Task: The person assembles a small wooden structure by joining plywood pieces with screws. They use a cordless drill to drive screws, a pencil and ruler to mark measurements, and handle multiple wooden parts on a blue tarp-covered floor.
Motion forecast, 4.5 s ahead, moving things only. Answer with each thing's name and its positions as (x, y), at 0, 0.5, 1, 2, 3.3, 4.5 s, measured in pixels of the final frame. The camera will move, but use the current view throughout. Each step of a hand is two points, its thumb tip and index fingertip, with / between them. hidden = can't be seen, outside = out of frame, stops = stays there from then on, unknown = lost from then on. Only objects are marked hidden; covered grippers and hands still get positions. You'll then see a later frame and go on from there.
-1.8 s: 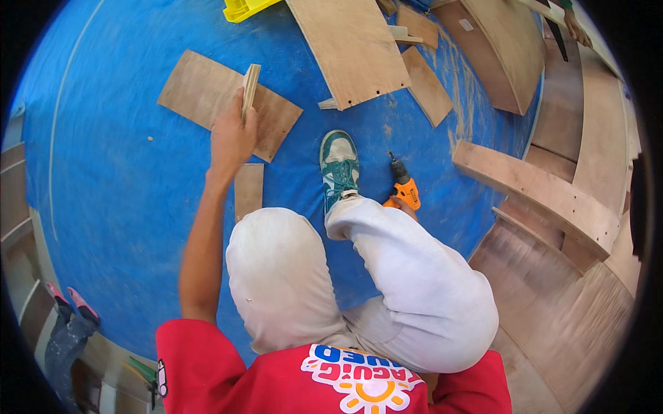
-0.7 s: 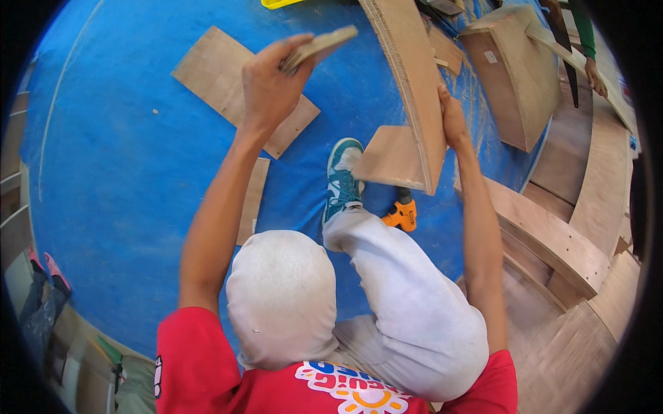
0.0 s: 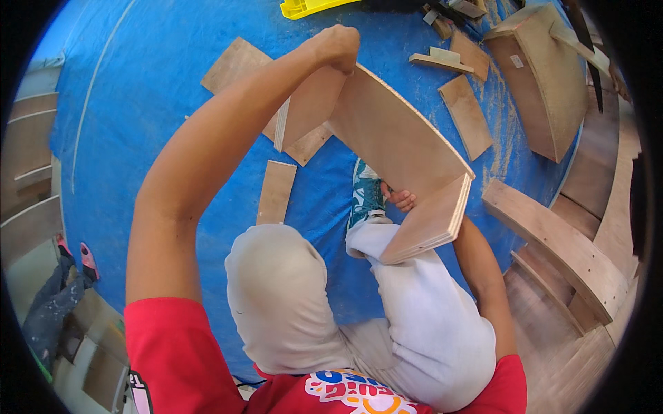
plywood panel with screwed-on end piece: (394, 135) (390, 138) (448, 120) (411, 98) (407, 108) (410, 111)
small thick plywood piece: (309, 106) (300, 107) (361, 70) (345, 59) (332, 75) (329, 76)
left hand: (346, 67)/(346, 54) (332, 81)/(334, 63) (392, 42)/(384, 29) (359, 52)/(354, 46) (347, 69)/(343, 59) (342, 71)/(339, 58)
right hand: (416, 151)/(394, 175) (409, 147)/(389, 169) (458, 141)/(442, 154) (459, 111)/(461, 111) (402, 29)/(401, 31) (403, 32)/(405, 34)

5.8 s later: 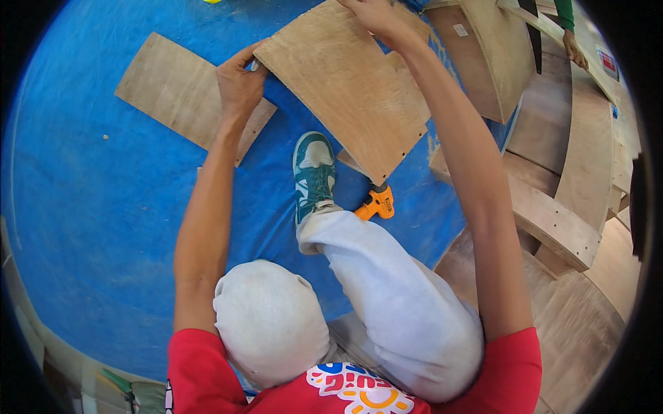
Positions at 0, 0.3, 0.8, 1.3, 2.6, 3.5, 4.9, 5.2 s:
small thick plywood piece: (255, 64) (256, 64) (254, 64) (256, 64) (256, 66) (276, 64) (282, 42) (283, 46)
flat rectangular plywood sheet: (191, 95) (191, 95) (191, 95) (191, 95) (191, 95) (201, 111) (185, 112) (185, 112)
left hand: (270, 54)/(268, 38) (271, 55)/(268, 41) (267, 54)/(263, 41) (271, 56)/(266, 43) (265, 74)/(264, 60) (255, 95)/(245, 75) (281, 71)/(274, 53) (280, 71)/(275, 52)
right hand: outside/(336, 5) outside/(334, 9) outside/(335, 6) (325, 1)/(338, 13) (303, 6)/outside (313, 10)/outside (320, 18)/(329, 18) (317, 18)/(324, 17)

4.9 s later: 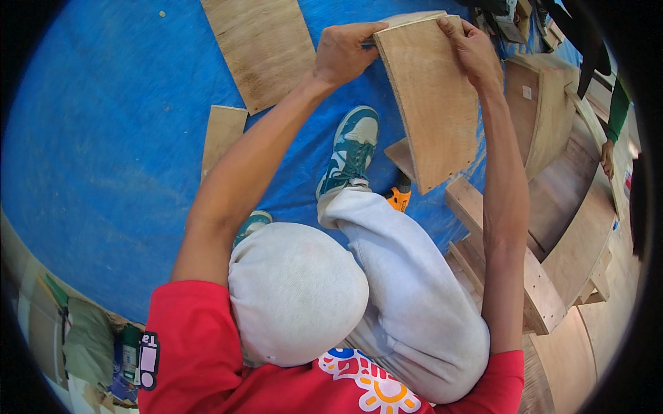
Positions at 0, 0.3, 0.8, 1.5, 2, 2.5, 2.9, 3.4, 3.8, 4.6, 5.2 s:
plywood panel with screwed-on end piece: (433, 101) (434, 101) (434, 101) (433, 101) (431, 103) (431, 103) (432, 103) (435, 105) (430, 107) (434, 92) (428, 81)
small thick plywood piece: (402, 20) (399, 23) (403, 21) (398, 23) (396, 26) (396, 24) (395, 24) (389, 25) (386, 34) (387, 37) (392, 34)
left hand: (385, 43)/(389, 24) (383, 43)/(390, 24) (382, 45)/(388, 26) (382, 50)/(389, 29) (381, 50)/(388, 31) (378, 50)/(386, 28) (382, 51)/(386, 29) (391, 53)/(384, 34) (322, 2)/outside (263, 14)/outside (346, 34)/(317, 13)
right hand: (439, 20)/(439, 24) (438, 19)/(437, 20) (432, 24)/(432, 19) (435, 25)/(434, 19) (436, 24)/(435, 19) (434, 25)/(433, 19) (435, 25)/(433, 21) (438, 25)/(435, 22) (436, 26)/(438, 19) (428, 50)/(425, 37) (428, 51)/(425, 40)

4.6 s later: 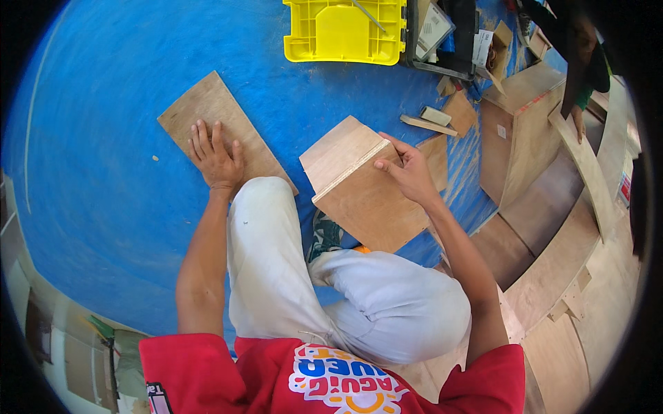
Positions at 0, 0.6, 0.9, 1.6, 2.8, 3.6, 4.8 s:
plywood panel with screwed-on end piece: (378, 202) (369, 201) (370, 202) (371, 198) (386, 207) (389, 205) (392, 202)
small thick plywood piece: (339, 153) (341, 154) (341, 156) (342, 155) (359, 131) (357, 133) (356, 145)
left hand: (235, 139)/(218, 120) (299, 178)/(275, 150) (340, 190)/(317, 177) (338, 192)/(318, 178) (367, 138)/(349, 133) (365, 136)/(349, 136) (370, 171)/(380, 161)
right hand: (374, 162)/(377, 135) (372, 168)/(377, 138) (370, 174)/(375, 141) (367, 177)/(374, 143) (489, 80)/(489, 74) (484, 49)/(489, 54) (381, 172)/(388, 161)

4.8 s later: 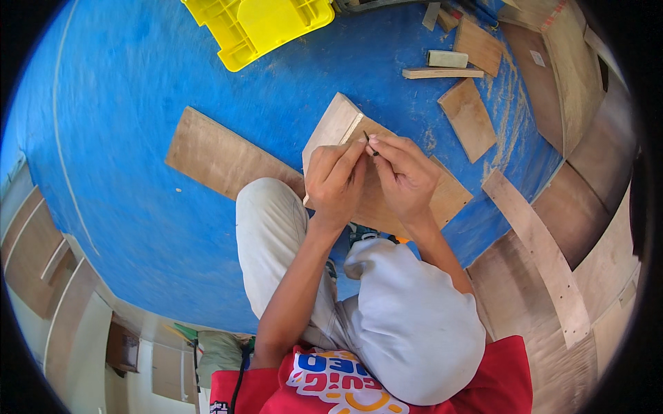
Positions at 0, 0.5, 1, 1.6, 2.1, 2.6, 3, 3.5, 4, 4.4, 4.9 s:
orange cordless drill: (401, 240) (401, 240) (401, 240) (401, 240) (426, 230) (502, 272) (487, 234) (474, 225) (470, 223) (460, 228) (472, 223)
plywood panel with screwed-on end piece: (394, 186) (392, 186) (397, 190) (408, 194) (407, 195) (401, 190) (389, 189) stops
small thick plywood piece: (330, 129) (329, 128) (339, 118) (348, 104) (349, 103) (341, 115) (332, 119) (320, 137) stops
black screw: (369, 142) (373, 139) (369, 135) (338, 120) (342, 118) (360, 131) (367, 133) (376, 133) (381, 132) (373, 131) (383, 138)
left hand: (360, 154)/(363, 140) (361, 144)/(364, 131) (355, 137)/(362, 124) (344, 120)/(343, 117) (348, 119)/(345, 115) (349, 128)/(355, 123) (356, 130)/(360, 126) (365, 131)/(366, 128) (367, 136)/(368, 129) (370, 137)/(346, 114) (379, 138)/(376, 132)
right hand: (373, 151)/(372, 138) (377, 142)/(373, 130) (370, 137)/(371, 122) (408, 232)/(410, 235) (417, 224)/(417, 222) (475, 273)/(478, 260) (464, 245)/(462, 227) (459, 240)/(460, 219) (469, 239)/(470, 218) (467, 259)/(470, 222) (475, 252)/(475, 226)

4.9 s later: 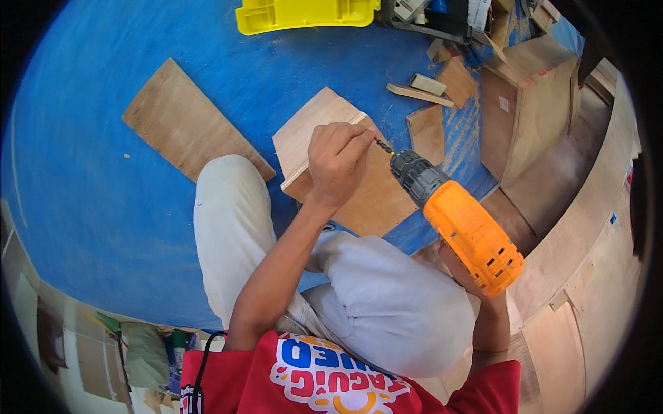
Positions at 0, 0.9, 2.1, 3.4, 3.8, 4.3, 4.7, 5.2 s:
orange cordless drill: (459, 220) (458, 222) hidden (455, 211) (452, 205) (445, 197) (441, 197) (438, 192)
black screw: (376, 140) (370, 133) hidden (368, 131) (367, 129) stops
left hand: (370, 138)/(372, 133) (368, 139)/(367, 135) (368, 160)/(325, 111) stops

